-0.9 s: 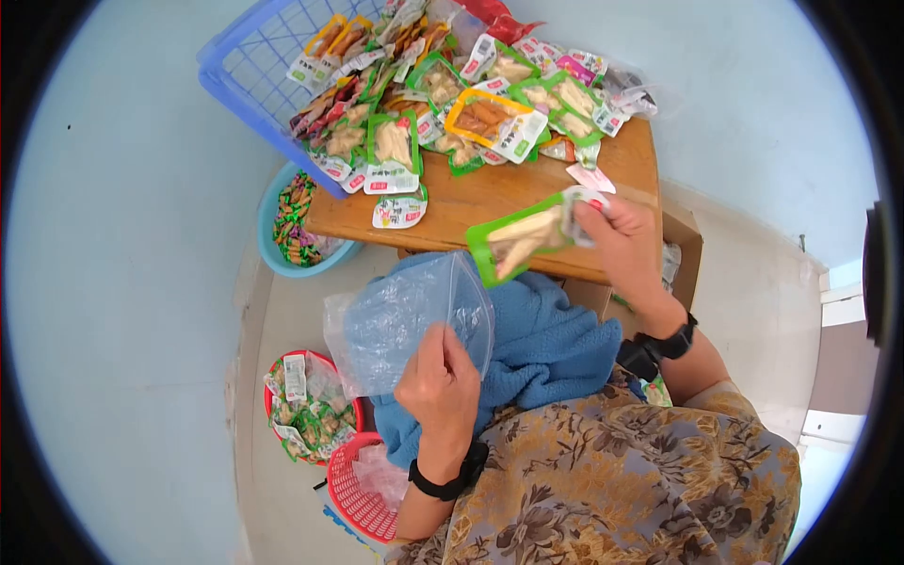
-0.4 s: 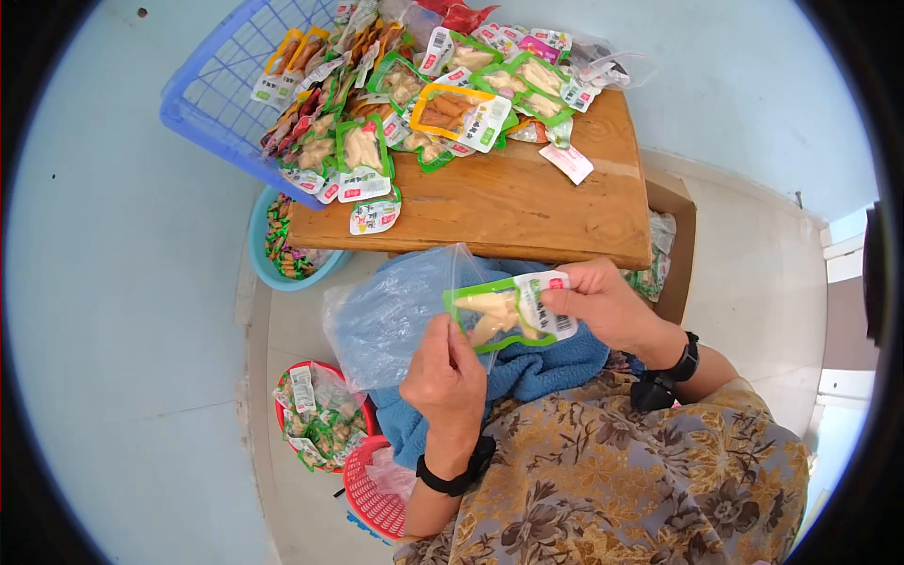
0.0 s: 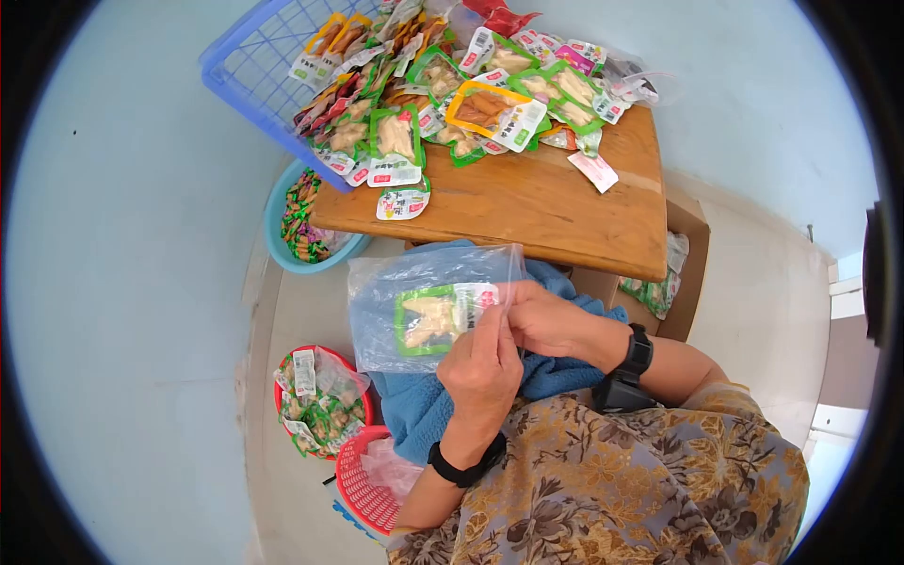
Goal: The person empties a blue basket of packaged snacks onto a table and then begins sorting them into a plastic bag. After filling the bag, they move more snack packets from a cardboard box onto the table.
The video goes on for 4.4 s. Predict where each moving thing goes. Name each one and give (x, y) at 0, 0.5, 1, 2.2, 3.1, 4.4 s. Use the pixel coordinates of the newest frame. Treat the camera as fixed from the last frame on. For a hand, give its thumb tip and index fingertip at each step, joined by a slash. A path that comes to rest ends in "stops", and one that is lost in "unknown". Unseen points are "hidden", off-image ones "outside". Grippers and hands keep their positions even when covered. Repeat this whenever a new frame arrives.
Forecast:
clear plastic zip bag: (431, 307) (418, 321) (422, 321) (422, 319) (433, 324) (425, 313)
green and white snack packet: (445, 316) (413, 347) stops
green and white snack packet: (395, 145) (395, 145) (395, 145) (504, 211) (575, 245) (395, 301)
right hand: (479, 311)/(460, 307) (454, 324)/(456, 330) (499, 283)/(498, 284) (542, 189)/(527, 174) (613, 238)/(600, 227) (429, 306)/(403, 298)

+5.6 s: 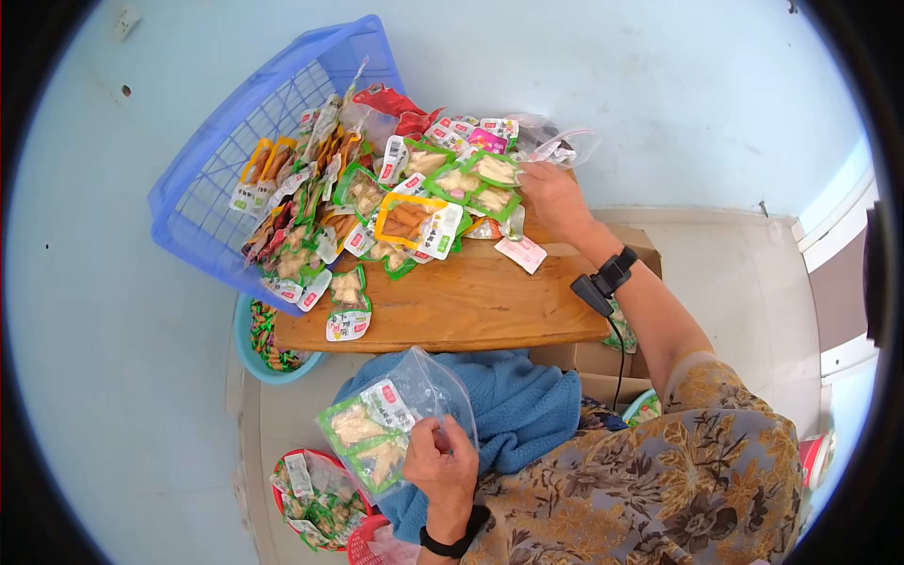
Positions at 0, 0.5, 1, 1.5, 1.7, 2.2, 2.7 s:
clear plastic zip bag: (395, 421) (394, 426) (383, 429) (379, 438) (379, 440) (384, 436) (394, 430)
green and white snack packet: (384, 460) (381, 462) (377, 465) (364, 475) hidden hidden hidden
green and white snack packet: (364, 415) (363, 419) (360, 424) (350, 428) (352, 428) (357, 428) (361, 427)
green snack packet with red dot: (501, 171) (521, 280) (470, 401) (397, 437) (386, 453) (384, 471) (380, 475)
right hand: (531, 191)/(521, 179) (556, 229)/(548, 237) (493, 351)/(483, 358) (427, 396)/(416, 400) (414, 413)/(404, 415) (416, 436)/(419, 438) (456, 340)/(457, 349)

